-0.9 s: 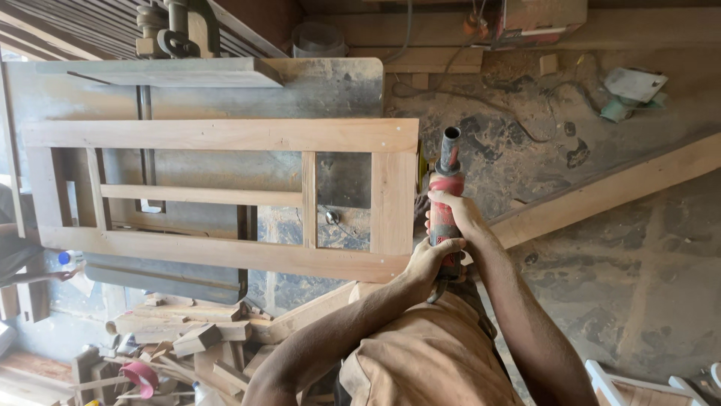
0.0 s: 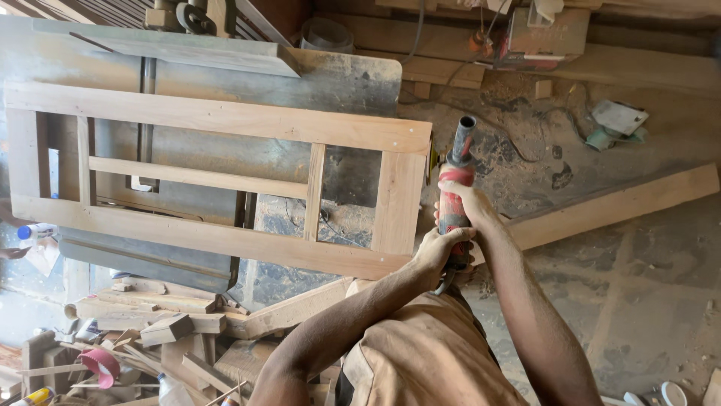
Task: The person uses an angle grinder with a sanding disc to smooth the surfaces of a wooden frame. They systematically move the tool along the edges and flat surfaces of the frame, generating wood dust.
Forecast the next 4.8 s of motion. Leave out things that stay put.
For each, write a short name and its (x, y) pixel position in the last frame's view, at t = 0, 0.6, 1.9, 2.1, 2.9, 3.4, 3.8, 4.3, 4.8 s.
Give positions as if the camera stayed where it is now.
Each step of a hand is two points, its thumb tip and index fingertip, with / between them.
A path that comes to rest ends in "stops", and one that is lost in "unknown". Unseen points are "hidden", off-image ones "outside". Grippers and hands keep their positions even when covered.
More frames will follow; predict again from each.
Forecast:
red and black angle grinder: (455, 194) (456, 188) (449, 183) (449, 182) (449, 196) (450, 195) (452, 205) (453, 214) (454, 222)
left hand: (470, 232)/(465, 240) (470, 226)/(471, 231) (381, 172)/(369, 172) (383, 173)/(370, 176) (381, 168)/(368, 173) (383, 170)/(371, 174) stops
right hand: (445, 184)/(443, 193) (445, 178)/(444, 189) (436, 169)/(439, 173) (436, 168)/(439, 172) (435, 181)/(441, 186) (438, 180)/(442, 185) (438, 190)/(443, 195) (440, 198)/(444, 203) (442, 205)/(445, 210)

